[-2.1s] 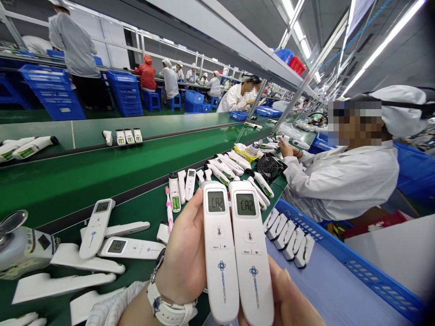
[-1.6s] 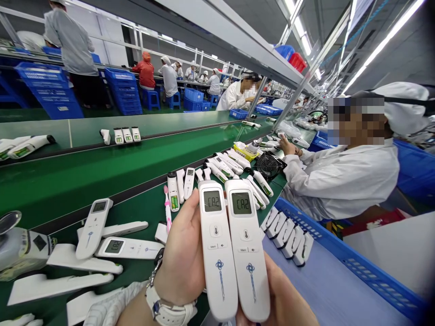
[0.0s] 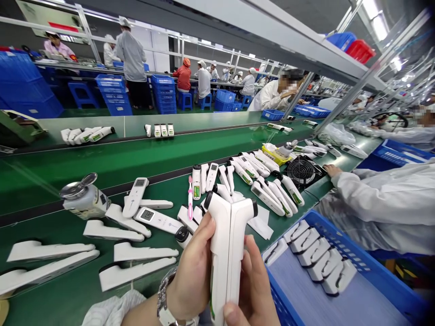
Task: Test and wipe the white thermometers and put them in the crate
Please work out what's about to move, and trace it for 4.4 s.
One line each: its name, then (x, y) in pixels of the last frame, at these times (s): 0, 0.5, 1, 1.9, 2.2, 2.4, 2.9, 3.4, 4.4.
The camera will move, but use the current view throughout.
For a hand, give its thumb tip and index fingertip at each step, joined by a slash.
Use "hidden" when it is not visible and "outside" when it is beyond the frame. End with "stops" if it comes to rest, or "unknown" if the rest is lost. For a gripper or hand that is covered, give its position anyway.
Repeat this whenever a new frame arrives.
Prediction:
white infrared thermometer: (219, 256) (218, 256) (196, 259) (196, 248) (200, 249) (201, 249) (202, 250) (204, 251) (197, 254)
white infrared thermometer: (237, 256) (238, 256) (215, 258) (218, 227) (222, 230) (221, 232) (224, 231) (225, 232) (215, 249)
white wiping cloth: (261, 222) (261, 222) (261, 222) (223, 238) (239, 226) (236, 231) (230, 246) (232, 246) (246, 223)
left hand: (217, 217)/(237, 220) (216, 221)/(221, 205) (213, 241)/(207, 206) (221, 244)/(218, 219) (223, 252)/(225, 223) (223, 252)/(227, 225) (228, 254)/(231, 239) (231, 258)/(231, 242) (221, 241)/(215, 227)

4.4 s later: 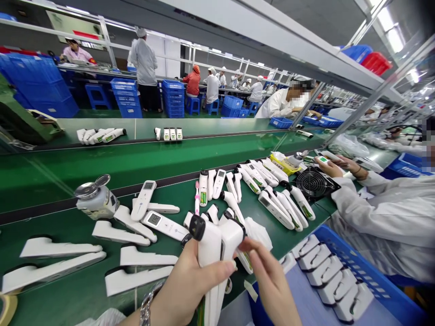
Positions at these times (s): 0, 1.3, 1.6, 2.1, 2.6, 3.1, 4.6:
white infrared thermometer: (207, 267) (205, 276) (204, 271) (209, 259) (208, 259) (211, 260) (219, 246)
white infrared thermometer: (226, 263) (220, 262) (220, 268) (229, 259) (229, 260) (232, 260) (253, 270)
left hand: (233, 256)/(225, 239) (228, 264)/(220, 241) (215, 231)/(219, 223) (212, 230)/(216, 217) (211, 229)/(217, 215) (218, 233)/(221, 217) (225, 250)/(216, 217)
right hand: (249, 252)/(243, 237) (225, 311)/(210, 271) (226, 293)/(210, 259) (237, 270)/(233, 246) (241, 272)/(234, 247) (236, 268)/(233, 241) (256, 272)/(243, 254)

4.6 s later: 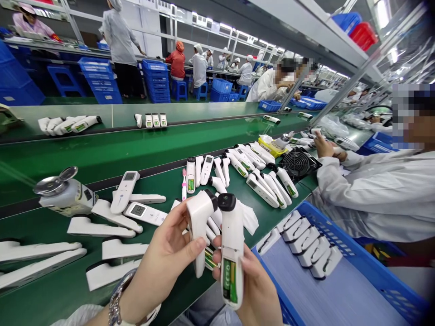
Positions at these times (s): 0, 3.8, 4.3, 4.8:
white infrared thermometer: (232, 251) (276, 253) stops
white infrared thermometer: hidden (209, 239) (179, 258) (176, 266)
white infrared thermometer: hidden (228, 250) (215, 253) (201, 257)
right hand: (239, 251)/(226, 236) (238, 263)/(224, 250) unknown

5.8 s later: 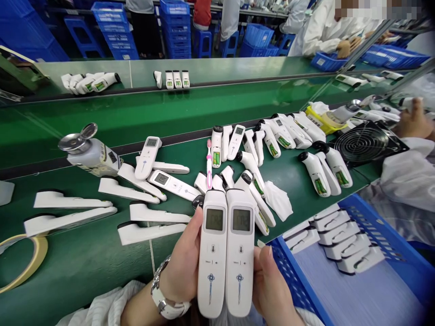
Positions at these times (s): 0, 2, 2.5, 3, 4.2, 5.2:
white infrared thermometer: (213, 252) outside outside outside (177, 255) (177, 243)
white infrared thermometer: (175, 186) (175, 186) (175, 186) (171, 186) (211, 240) (207, 235)
left hand: (204, 207)/(245, 219) outside unknown

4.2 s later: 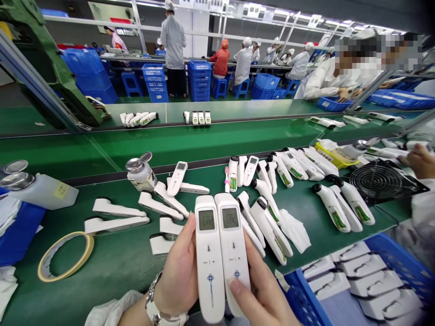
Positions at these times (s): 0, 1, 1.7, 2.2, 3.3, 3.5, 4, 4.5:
white infrared thermometer: (209, 258) (207, 251) (210, 246) (209, 247) (210, 243) (211, 243) (208, 242) (212, 244)
white infrared thermometer: (233, 254) (233, 250) (233, 244) (233, 246) (233, 243) (232, 241) (228, 243) (236, 245)
left hand: (199, 214)/(227, 215) (197, 211)/(224, 212) (199, 216)/(219, 213) (198, 213)/(219, 209) (201, 215)/(223, 212) (200, 215)/(221, 212) stops
right hand: (235, 274)/(237, 229) (230, 288)/(234, 229) (219, 261)/(232, 227) (242, 249)/(235, 227) (229, 259)/(237, 226) (226, 258)/(236, 225) (230, 265)/(234, 227) (230, 263)/(243, 227)

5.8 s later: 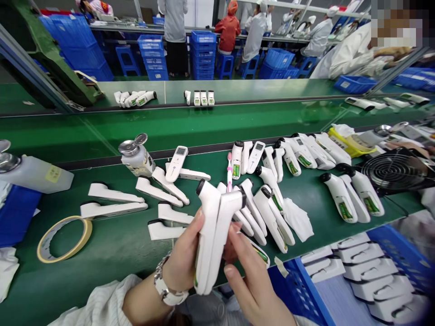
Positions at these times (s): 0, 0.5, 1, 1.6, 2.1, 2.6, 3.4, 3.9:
white wiping cloth: (298, 218) (298, 218) (300, 209) (220, 215) (221, 216) (194, 261) (259, 211) (182, 267)
white infrared thermometer: (207, 235) (188, 232) (196, 238) (202, 247) (202, 251) (204, 246) (196, 244) (196, 234)
white infrared thermometer: (222, 237) (200, 234) (209, 240) (214, 252) (215, 254) (221, 236) (209, 249) (211, 229)
left hand: (203, 211)/(225, 212) (188, 208)/(212, 217) (197, 213)/(220, 222) (201, 220)/(218, 219) (202, 224)/(221, 227) (202, 225)/(218, 219) (197, 215)/(221, 223) (196, 213)/(212, 216)
right hand: (225, 266)/(229, 230) (233, 225)/(221, 222) (301, 208)/(302, 206) (222, 224)/(213, 210) (219, 232)/(212, 226) (217, 239)/(209, 238) (257, 207)/(256, 206) (190, 269)/(186, 266)

